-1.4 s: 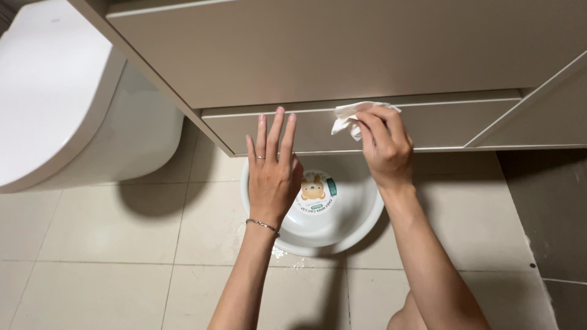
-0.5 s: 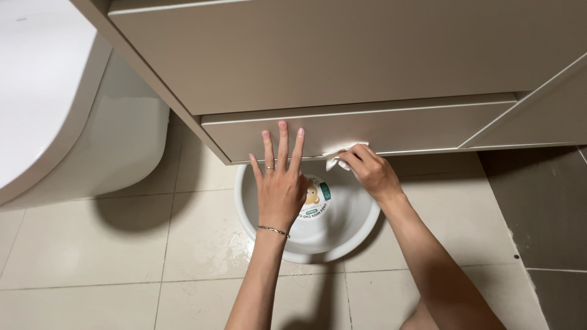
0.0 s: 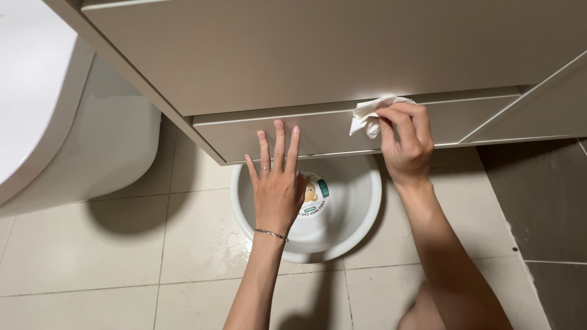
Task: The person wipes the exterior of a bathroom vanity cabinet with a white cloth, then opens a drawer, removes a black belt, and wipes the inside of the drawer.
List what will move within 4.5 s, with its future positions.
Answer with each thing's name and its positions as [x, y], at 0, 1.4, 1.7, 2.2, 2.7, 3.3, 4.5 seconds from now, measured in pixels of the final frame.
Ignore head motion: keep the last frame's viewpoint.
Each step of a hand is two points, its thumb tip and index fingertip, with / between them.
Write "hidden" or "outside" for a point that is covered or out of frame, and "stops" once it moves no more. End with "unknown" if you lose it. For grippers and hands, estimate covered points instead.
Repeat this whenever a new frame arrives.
white cloth: [371, 114] [380, 118] [367, 147] [400, 112] [383, 138] [411, 116] [421, 112]
left hand: [296, 176]/[296, 130] [282, 161]/[293, 115] [286, 163]/[294, 115] [290, 159]/[297, 113] [293, 159]/[299, 113] [302, 161]/[307, 115] [302, 163]/[303, 115]
right hand: [377, 117]/[382, 112] [385, 124]/[390, 119] [372, 152]/[374, 147] [412, 114]/[414, 111] [390, 144]/[391, 139] [423, 118]/[426, 113] [432, 118]/[432, 113]

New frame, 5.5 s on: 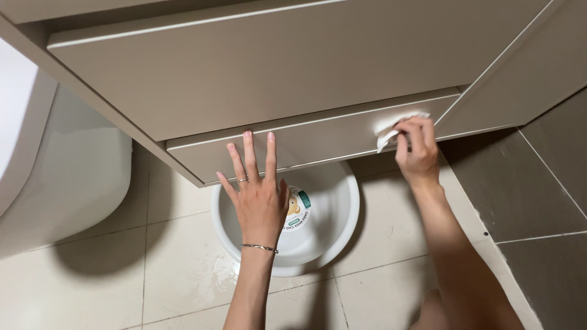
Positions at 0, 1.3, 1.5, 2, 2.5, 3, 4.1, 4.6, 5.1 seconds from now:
white cloth: [392, 128] [427, 115] [431, 113] [414, 146] [434, 145] [430, 140] [398, 146] [371, 153] [341, 160]
left hand: [278, 184]/[271, 136] [282, 185]/[269, 136] [285, 185]/[270, 137] [283, 187]/[270, 137] [266, 182]/[260, 145] [189, 187]/[142, 163] [204, 182]/[163, 152] [200, 188]/[156, 156] [198, 190]/[155, 158]
right hand: [402, 132]/[400, 127] [438, 119]/[436, 116] [442, 117]/[443, 112] [420, 149]/[420, 144] [438, 151]/[444, 145] [430, 139]/[438, 140] [402, 150]/[409, 146] [376, 155]/[382, 152] [347, 162]/[352, 158]

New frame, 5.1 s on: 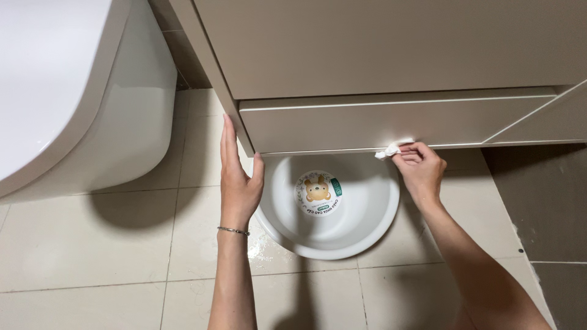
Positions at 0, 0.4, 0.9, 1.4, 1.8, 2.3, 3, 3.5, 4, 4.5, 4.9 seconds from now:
white cloth: [390, 150] [360, 154] [316, 151] [267, 157] [254, 150] [255, 154] [263, 161] [296, 163] [332, 163] [371, 161] [403, 158]
left hand: [258, 154]/[225, 115] [250, 160]/[222, 118] [224, 168]/[189, 127] [215, 169]/[181, 130] [218, 170]/[184, 131] [236, 181]/[213, 134] [253, 178]/[229, 130] [255, 181]/[234, 129] [260, 182]/[233, 132] [260, 180]/[233, 131] [264, 178]/[234, 131]
right hand: [396, 153]/[401, 150] [366, 153]/[372, 152] [323, 154]/[328, 149] [273, 155]/[277, 151] [254, 153]/[259, 146] [257, 155]/[259, 148] [270, 160]/[273, 158] [302, 162]/[305, 162] [337, 162]/[340, 161] [379, 160]/[381, 154] [411, 157]/[415, 153]

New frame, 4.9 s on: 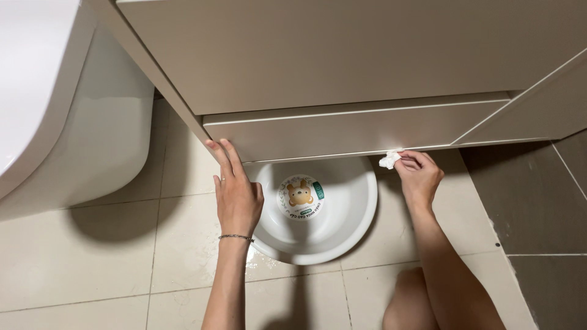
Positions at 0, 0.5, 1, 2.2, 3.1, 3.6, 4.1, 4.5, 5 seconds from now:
white cloth: [390, 159] [402, 161] [444, 156] [443, 152] [416, 152] [401, 153] [377, 153] [347, 157] [309, 159]
left hand: [253, 184]/[221, 139] [254, 185]/[223, 139] [257, 186]/[226, 139] [258, 190]/[231, 140] [254, 189]/[230, 143] [250, 190]/[229, 143] [241, 187]/[223, 143] [233, 192]/[224, 145] [225, 194]/[219, 144]
right hand: [397, 158]/[401, 154] [412, 159]/[415, 151] [453, 156]/[461, 152] [448, 154]/[455, 152] [420, 152]/[429, 153] [404, 153]/[413, 153] [381, 154]/[389, 155] [351, 157]/[358, 159] [313, 160]/[319, 164]

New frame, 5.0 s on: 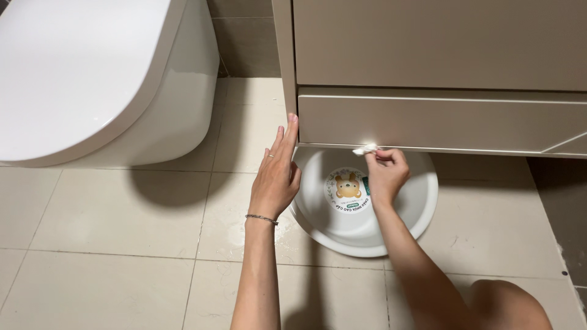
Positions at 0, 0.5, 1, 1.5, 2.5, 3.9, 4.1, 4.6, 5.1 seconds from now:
white cloth: [366, 149] [313, 147] [301, 145] [322, 149] [364, 157] [476, 162] [485, 164] [509, 153] [506, 131]
shallow vanity drawer: [435, 124] [435, 124] [435, 124] [435, 124] [435, 124] [435, 124] [435, 124] [435, 124] [431, 140]
left hand: [287, 170]/[296, 118] [286, 174]/[294, 120] [289, 171]/[293, 118] [291, 175]/[299, 121] [319, 180]/[327, 129] [337, 167]/[330, 123] [337, 166]/[330, 123] [348, 158]/[345, 116] [353, 156]/[363, 112]
right hand: [369, 151]/[376, 156] [320, 151]/[324, 152] [302, 152]/[304, 149] [303, 150]/[308, 152] [370, 159]/[373, 158] [483, 162]/[490, 160] [492, 167]/[499, 164] [515, 158]/[529, 146] [522, 131]/[531, 120]

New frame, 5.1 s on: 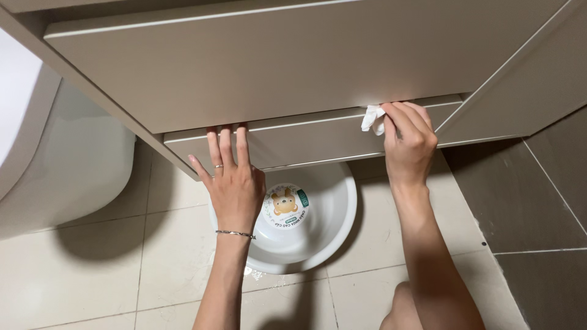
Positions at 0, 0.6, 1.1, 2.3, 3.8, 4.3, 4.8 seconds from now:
white cloth: [373, 118] [384, 119] [380, 78] [434, 54] [477, 161] [479, 137] [503, 119]
shallow vanity drawer: [314, 140] [323, 140] [304, 107] [331, 111] [338, 153] stops
black belt: hidden hidden hidden [261, 108] [261, 108] [349, 133] [344, 133]
left hand: [248, 170]/[239, 128] [260, 144]/[249, 128] [242, 113]/[228, 97] [209, 146]/[227, 135] [339, 173]/[273, 83] [339, 136]/[324, 83] [327, 131]/[331, 121]
right hand: [387, 115]/[388, 104] [390, 112]/[389, 104] [390, 68]/[384, 60] [459, 46]/[440, 32] [502, 152]/[482, 139] [510, 123]/[488, 115] [525, 105]/[502, 96]

